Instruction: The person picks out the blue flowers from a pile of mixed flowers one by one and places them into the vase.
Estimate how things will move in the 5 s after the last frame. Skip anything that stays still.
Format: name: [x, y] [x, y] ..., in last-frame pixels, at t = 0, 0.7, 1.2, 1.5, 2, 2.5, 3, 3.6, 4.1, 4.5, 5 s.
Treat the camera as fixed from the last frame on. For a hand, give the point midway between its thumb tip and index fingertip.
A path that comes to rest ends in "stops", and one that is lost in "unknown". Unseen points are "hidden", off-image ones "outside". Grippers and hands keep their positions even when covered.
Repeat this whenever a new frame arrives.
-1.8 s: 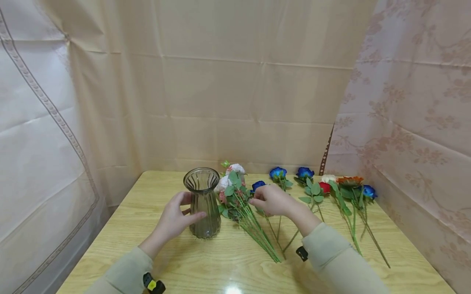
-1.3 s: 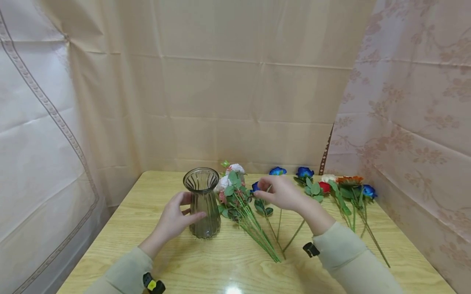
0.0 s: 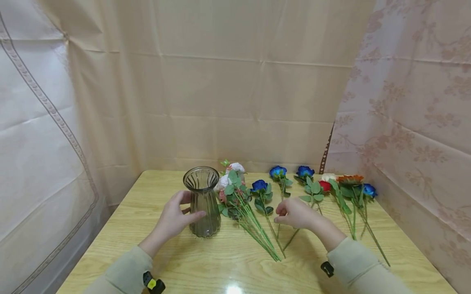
blue rose with leafy stem: [263, 203] [263, 203] [263, 202] [261, 202] [263, 195] [270, 177] [277, 165] [274, 165] [272, 168] stops
right hand: [275, 217] [274, 231] [274, 235] [276, 232] [278, 224] [279, 210] [279, 199] [273, 201] stops

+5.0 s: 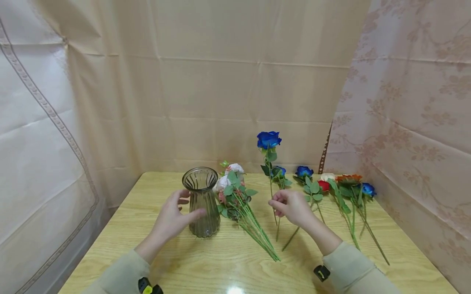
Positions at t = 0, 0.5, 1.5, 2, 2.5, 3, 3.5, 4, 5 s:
blue rose with leafy stem: [269, 169] [268, 170] [268, 173] [266, 173] [264, 173] [262, 173] [259, 175] [258, 175] [253, 162]
left hand: [198, 201] [204, 213] [240, 202] [248, 191] [256, 187] [261, 186] [262, 188] [261, 188] [256, 174]
right hand: [271, 204] [270, 205] [270, 208] [268, 208] [265, 208] [263, 208] [261, 211] [260, 211] [268, 188]

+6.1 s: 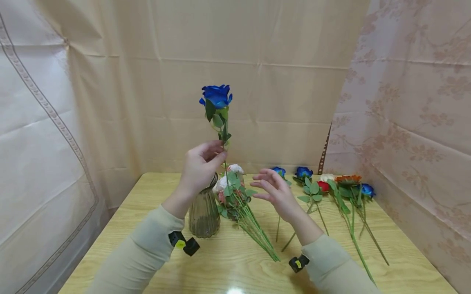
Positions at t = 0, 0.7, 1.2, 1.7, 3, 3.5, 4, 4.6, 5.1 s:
blue rose with leafy stem: [224, 137] [207, 125] [200, 119] [198, 122] [206, 152] [211, 163] [211, 170] [211, 177] [211, 177]
left hand: [227, 149] [211, 136] [203, 129] [201, 131] [207, 162] [209, 173] [208, 176] [202, 165] [194, 157]
right hand: [260, 176] [254, 166] [250, 160] [247, 158] [241, 170] [241, 176] [241, 178] [248, 167] [252, 164]

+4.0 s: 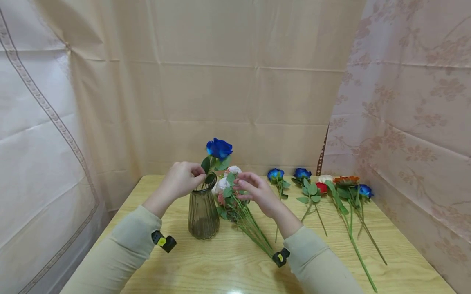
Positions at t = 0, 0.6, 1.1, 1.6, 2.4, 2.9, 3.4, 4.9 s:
left hand: [207, 177] [201, 166] [193, 158] [189, 162] [192, 178] [196, 188] [200, 195] [201, 203]
right hand: [239, 179] [246, 168] [250, 165] [246, 174] [244, 187] [245, 193] [247, 196] [257, 188]

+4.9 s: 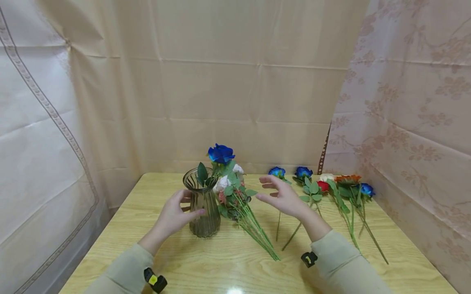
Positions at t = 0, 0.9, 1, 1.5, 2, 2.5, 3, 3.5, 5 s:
blue rose with leafy stem: [280, 181] [280, 181] [280, 181] [280, 181] [280, 181] [280, 181] [280, 181] [281, 191] [287, 168]
right hand: [258, 187] [277, 181] [278, 181] [281, 190] [281, 201] [279, 207] [279, 215] [279, 216] [281, 196]

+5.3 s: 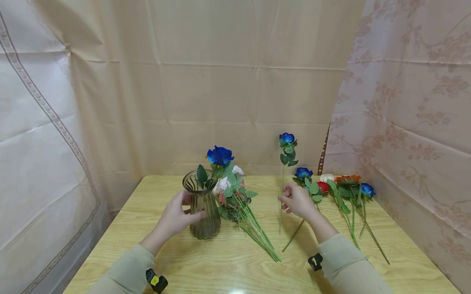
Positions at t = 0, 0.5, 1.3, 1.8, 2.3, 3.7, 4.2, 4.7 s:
blue rose with leafy stem: [284, 165] [281, 161] [273, 164] [273, 168] [273, 167] [277, 168] stops
left hand: [202, 202] [202, 202] [203, 202] [202, 202] [202, 202] [229, 216] [244, 204] [253, 192]
right hand: [281, 195] [277, 192] [271, 200] [271, 203] stops

